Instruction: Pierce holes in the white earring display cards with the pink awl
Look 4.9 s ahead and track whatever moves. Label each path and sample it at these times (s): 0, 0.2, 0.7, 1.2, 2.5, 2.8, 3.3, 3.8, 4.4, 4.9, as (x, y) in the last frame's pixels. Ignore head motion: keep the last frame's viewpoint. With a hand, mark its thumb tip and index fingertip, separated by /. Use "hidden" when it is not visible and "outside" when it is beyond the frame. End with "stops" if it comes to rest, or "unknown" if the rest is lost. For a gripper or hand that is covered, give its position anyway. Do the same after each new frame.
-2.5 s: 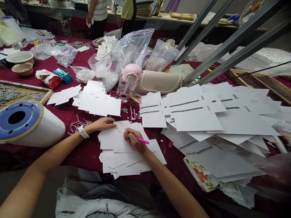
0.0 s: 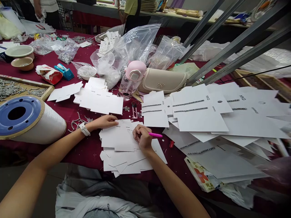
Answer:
pink awl: (155, 135) (152, 135) (152, 135) (154, 136) (147, 139) (147, 139) (152, 140) (148, 140) (148, 139) (148, 143)
right hand: (138, 132)/(140, 135) (137, 131)/(138, 135) (137, 132)/(138, 135) (137, 132)/(139, 135) (131, 138)/(134, 143) (131, 139)/(133, 143) (134, 139)/(137, 143) (131, 139)/(134, 144) stops

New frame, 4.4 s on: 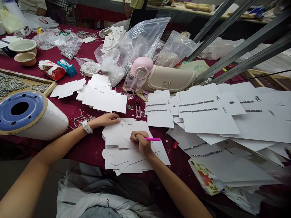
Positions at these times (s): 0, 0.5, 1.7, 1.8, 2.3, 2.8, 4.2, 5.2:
pink awl: (152, 139) (151, 143) (155, 141) (160, 138) (158, 137) (174, 135) (165, 133) (170, 131)
white earring display card: (127, 134) (127, 134) (127, 134) (127, 134) (127, 134) (127, 134) (132, 129) (132, 133)
left hand: (122, 121)/(120, 123) (122, 122)/(119, 123) (122, 121)/(119, 123) (122, 121)/(119, 123) (122, 121)/(119, 123) (122, 120)/(117, 123) (121, 115)/(120, 118) (120, 122)/(127, 119)
right hand: (135, 138)/(138, 143) (135, 139)/(137, 144) (139, 139)/(143, 144) (142, 137)/(145, 142) (142, 137)/(146, 142) (153, 131)/(155, 135) (143, 131)/(152, 136) (152, 128)/(160, 126)

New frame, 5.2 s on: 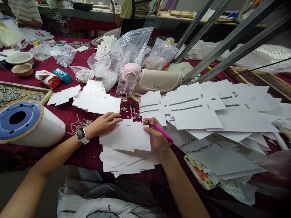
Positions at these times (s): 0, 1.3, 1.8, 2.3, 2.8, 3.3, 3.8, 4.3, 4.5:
pink awl: (161, 130) (150, 133) (150, 133) (143, 140) (151, 121) (137, 119) (162, 120) (169, 133) (153, 130)
white earring display card: (126, 134) (106, 109) (106, 111) (106, 111) (106, 111) (107, 113) (129, 105) (123, 125) (121, 126)
left hand: (115, 125)/(122, 121) (111, 118)/(115, 114) (116, 130)/(123, 125) (123, 142)/(120, 142) (121, 138)/(128, 141) (110, 128)/(118, 126) (114, 113)/(119, 107) (120, 131)/(120, 136) (121, 129)/(123, 130)
right hand: (144, 128)/(152, 126) (136, 127)/(141, 128) (137, 126)/(141, 127) (132, 129)/(134, 126) (138, 113)/(137, 116) (127, 115)/(133, 116) (148, 111)/(156, 115) (155, 117)/(147, 127) (143, 118)/(140, 128)

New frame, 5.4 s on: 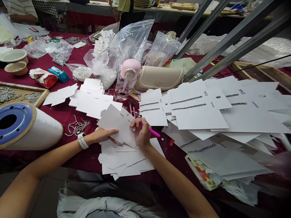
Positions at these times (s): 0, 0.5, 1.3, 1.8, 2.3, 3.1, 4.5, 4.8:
pink awl: (153, 132) (150, 132) (153, 132) (151, 133) (151, 135) (154, 139) (145, 139) (144, 139)
white earring display card: (119, 125) (119, 126) (121, 130) (121, 131) (121, 131) (123, 133) (122, 135) (121, 135)
left hand: (120, 130)/(121, 127) (117, 131)/(120, 128) (120, 130)/(121, 128) (119, 130)/(120, 128) (120, 130)/(120, 127) (121, 132)/(122, 131) (118, 126)/(116, 133) (117, 125)/(115, 135)
right hand: (143, 118)/(139, 128) (142, 117)/(136, 127) (137, 118)/(138, 132) (136, 119)/(137, 132) (136, 120)/(137, 133) (138, 123)/(139, 135) (127, 128)/(131, 140) (126, 128)/(129, 139)

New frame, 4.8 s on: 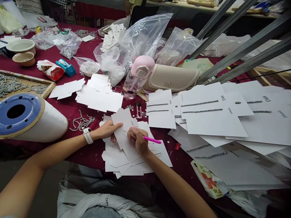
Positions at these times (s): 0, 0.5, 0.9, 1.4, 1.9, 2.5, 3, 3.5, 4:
pink awl: (151, 140) (151, 141) (151, 142) (146, 144) (152, 139) (151, 143) (153, 135) (152, 135) (153, 132)
right hand: (133, 126)/(135, 139) (133, 128)/(135, 140) (133, 128)/(136, 140) (129, 129)/(132, 141) (133, 127)/(137, 139) (133, 130)/(136, 142) (132, 130)/(140, 140) (132, 130)/(139, 141) (134, 130)/(142, 140)

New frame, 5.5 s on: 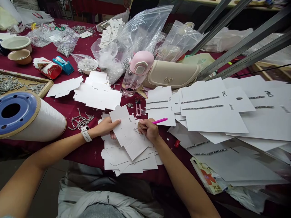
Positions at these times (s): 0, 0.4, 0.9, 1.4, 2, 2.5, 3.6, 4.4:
pink awl: (159, 121) (160, 121) (159, 122) (155, 125) (166, 126) (162, 123) (147, 122) (172, 119)
white earring display card: (129, 131) (129, 131) (129, 131) (129, 131) (133, 127) (144, 133) (140, 140) (140, 140)
white earring display card: (99, 97) (99, 97) (99, 97) (99, 97) (99, 97) (99, 97) (101, 97) (136, 110)
left hand: (122, 121)/(120, 129) (122, 121)/(120, 128) (121, 120)/(120, 128) (121, 120)/(119, 127) (122, 119)/(120, 131) (109, 116)/(112, 131) (104, 107)/(113, 102) (114, 139)/(115, 128)
right hand: (140, 121)/(148, 129) (141, 122)/(149, 129) (139, 121)/(147, 129) (136, 122)/(144, 131) (152, 112)/(152, 120) (143, 121)/(150, 120) (142, 114)/(144, 116) (154, 114)/(162, 114)

